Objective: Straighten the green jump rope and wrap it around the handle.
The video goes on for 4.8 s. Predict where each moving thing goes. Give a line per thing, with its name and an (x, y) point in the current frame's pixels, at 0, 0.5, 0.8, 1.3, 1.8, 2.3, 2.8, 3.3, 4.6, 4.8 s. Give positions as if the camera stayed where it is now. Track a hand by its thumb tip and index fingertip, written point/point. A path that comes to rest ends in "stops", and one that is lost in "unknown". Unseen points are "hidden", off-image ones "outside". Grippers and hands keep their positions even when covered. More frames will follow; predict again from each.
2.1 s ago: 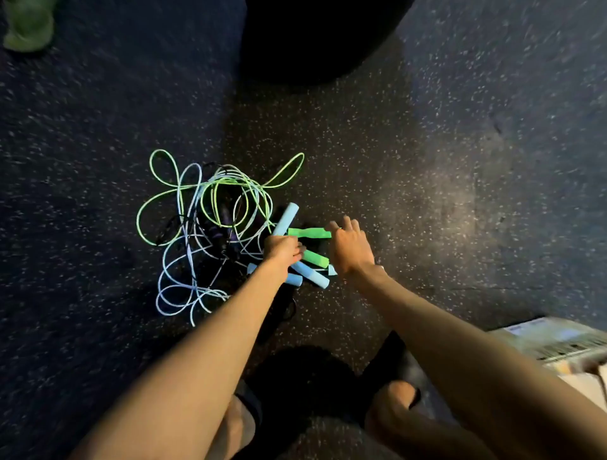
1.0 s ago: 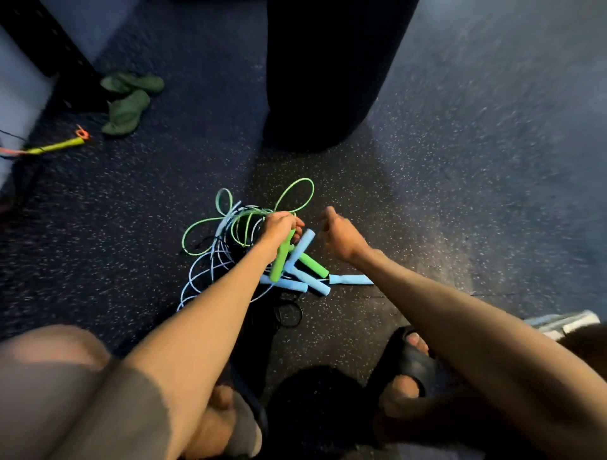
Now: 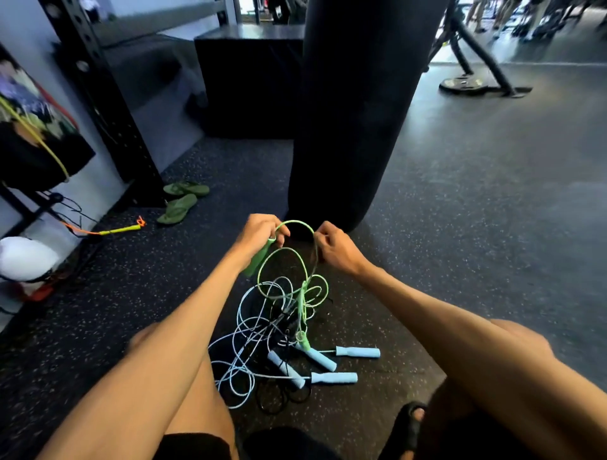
green jump rope: (296, 280) (323, 276) (319, 274) (344, 242) (338, 257) (314, 252) (347, 286) (327, 282) (313, 276) (313, 272)
left hand: (274, 235)/(289, 235) (299, 203)/(297, 219) (288, 204)/(292, 217) (284, 210)/(290, 223) (345, 259)/(338, 263) (300, 245)/(292, 250) (287, 207)/(290, 220) (270, 195)/(286, 191) (288, 197)/(292, 207) (280, 196)/(291, 199)
right hand: (315, 233)/(316, 240) (318, 225)/(324, 238) (331, 245)/(337, 250) (351, 176)/(351, 182) (345, 195)/(347, 201) (349, 195)/(356, 200) (355, 209)/(360, 219) (330, 263)/(333, 262) (322, 259)/(329, 262) (324, 261)/(329, 262)

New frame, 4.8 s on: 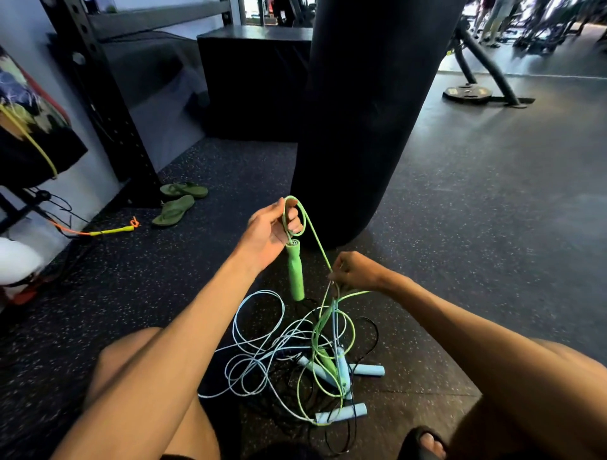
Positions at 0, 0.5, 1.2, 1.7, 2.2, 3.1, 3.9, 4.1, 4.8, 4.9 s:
green jump rope: (318, 285) (329, 283) (322, 283) (341, 262) (345, 253) (333, 272) (333, 262) (316, 255) (334, 259) (333, 259)
left hand: (285, 201)/(297, 205) (290, 205)/(301, 214) (301, 208)/(290, 224) (287, 213)/(284, 232) (297, 211)/(285, 227) (282, 210)/(287, 218) (324, 246)/(313, 253) (290, 237)/(281, 250) (296, 213)/(292, 232) (291, 202)/(291, 223)
right hand: (330, 273)/(335, 275) (317, 239)/(316, 247) (333, 267)/(331, 272) (354, 195)/(350, 197) (363, 199)/(362, 203) (356, 277)/(353, 280) (342, 238)/(341, 239) (370, 210)/(369, 216) (373, 211)/(373, 225) (369, 220)/(369, 235)

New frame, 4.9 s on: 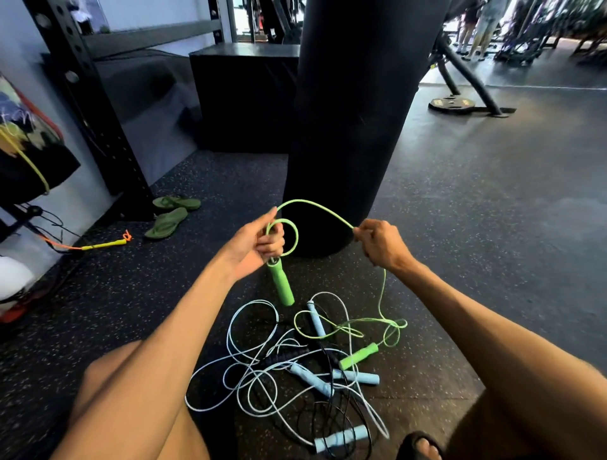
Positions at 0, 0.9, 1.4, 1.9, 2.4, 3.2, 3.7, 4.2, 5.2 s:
green jump rope: (322, 266) (316, 289) (320, 288) (317, 284) (312, 290) (310, 280) (301, 279) (295, 275) (306, 282)
left hand: (280, 212)/(281, 232) (264, 216)/(279, 225) (307, 244)/(315, 260) (294, 217)/(296, 229) (274, 215)/(285, 227) (312, 241)/(297, 256) (298, 231)/(286, 242) (280, 236)/(273, 242) (225, 239)/(221, 245)
right hand: (356, 227)/(358, 242) (317, 269)/(319, 273) (328, 233)/(327, 243) (320, 252)/(330, 266) (313, 279)/(316, 283) (317, 248)/(326, 260) (312, 267)/(315, 269) (327, 256)/(330, 259) (399, 276)/(407, 269)

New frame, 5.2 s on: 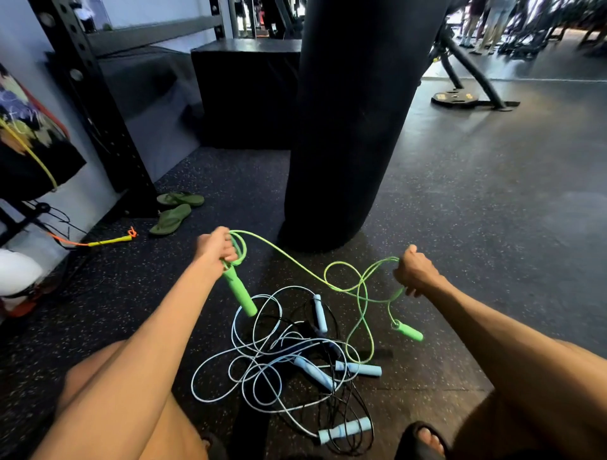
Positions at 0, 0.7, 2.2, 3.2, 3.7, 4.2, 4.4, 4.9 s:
green jump rope: (308, 275) (302, 277) (304, 275) (284, 259) (283, 258) (292, 277) (296, 272) (294, 258)
left hand: (230, 234)/(225, 239) (299, 229)/(290, 241) (314, 243)/(294, 259) (207, 235)/(206, 240) (201, 237)/(202, 241) (293, 234)/(277, 246) (297, 226)/(281, 242) (288, 222)/(285, 233)
right hand: (401, 269)/(408, 262) (320, 274)/(316, 264) (317, 253)/(321, 250) (409, 260)/(411, 254) (424, 259)/(426, 256) (325, 273)/(323, 246) (315, 268)/(311, 268) (328, 240)/(326, 255)

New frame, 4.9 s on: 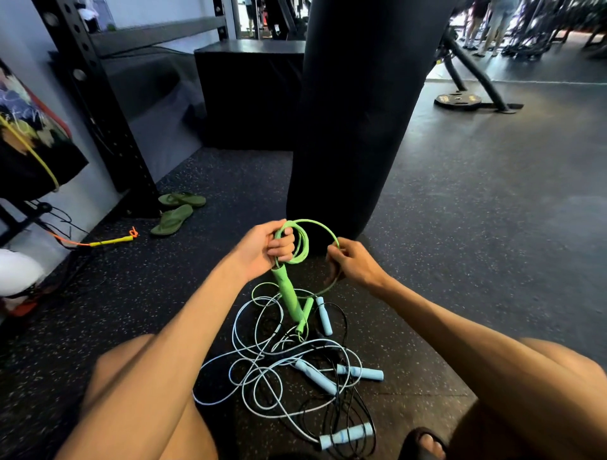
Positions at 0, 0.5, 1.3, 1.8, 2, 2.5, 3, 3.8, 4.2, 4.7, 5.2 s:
green jump rope: (297, 261) (296, 256) (304, 271) (305, 257) (298, 253) (290, 255) (307, 282) (290, 255) (301, 256) (302, 261) (276, 233)
left hand: (291, 225)/(288, 237) (276, 205)/(283, 216) (308, 236)/(312, 257) (296, 209)/(297, 227) (273, 199)/(283, 211) (286, 211)/(294, 224) (319, 244)/(315, 268) (267, 198)/(276, 208) (304, 232)/(304, 244) (298, 223)/(287, 257) (246, 201)/(249, 219)
right hand: (332, 243)/(329, 258) (318, 275)/(327, 284) (321, 233)/(323, 239) (326, 238)/(333, 248) (322, 269)/(328, 266) (310, 270)/(314, 275) (324, 234)/(325, 241) (319, 275)/(323, 275) (314, 265)/(315, 273) (361, 220)/(355, 244) (369, 251)/(370, 267)

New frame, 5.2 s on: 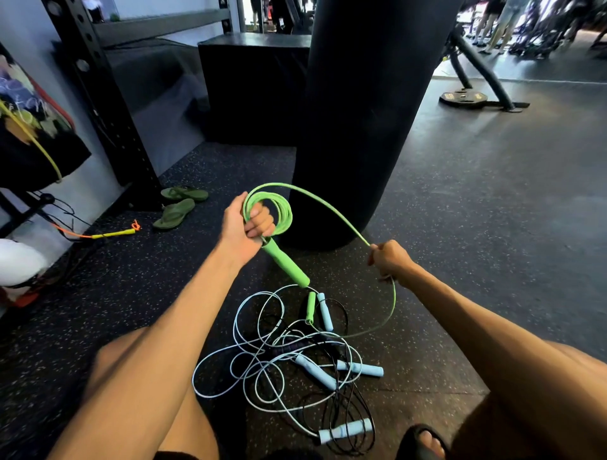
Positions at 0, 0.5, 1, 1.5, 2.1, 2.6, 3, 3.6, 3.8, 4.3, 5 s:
green jump rope: (280, 228) (257, 243) (300, 268) (307, 245) (278, 248) (307, 273) (307, 255) (282, 243) (286, 247) (307, 274) (212, 269)
left hand: (250, 194)/(253, 213) (239, 201)/(256, 209) (307, 243)/(314, 267) (294, 204)/(298, 223) (277, 208)/(287, 223) (318, 243)/(315, 270) (303, 216)/(299, 235) (275, 202)/(290, 212) (290, 217)/(296, 230) (317, 247)/(317, 275) (201, 219)/(203, 254)
right hand: (372, 248)/(373, 264) (335, 259)/(341, 269) (354, 219)/(352, 234) (337, 232)/(338, 254) (321, 278)/(322, 282) (328, 240)/(330, 252) (329, 236)/(334, 249) (320, 303)/(323, 304) (318, 288)/(318, 291) (327, 250)/(327, 255) (211, 224)/(213, 237)

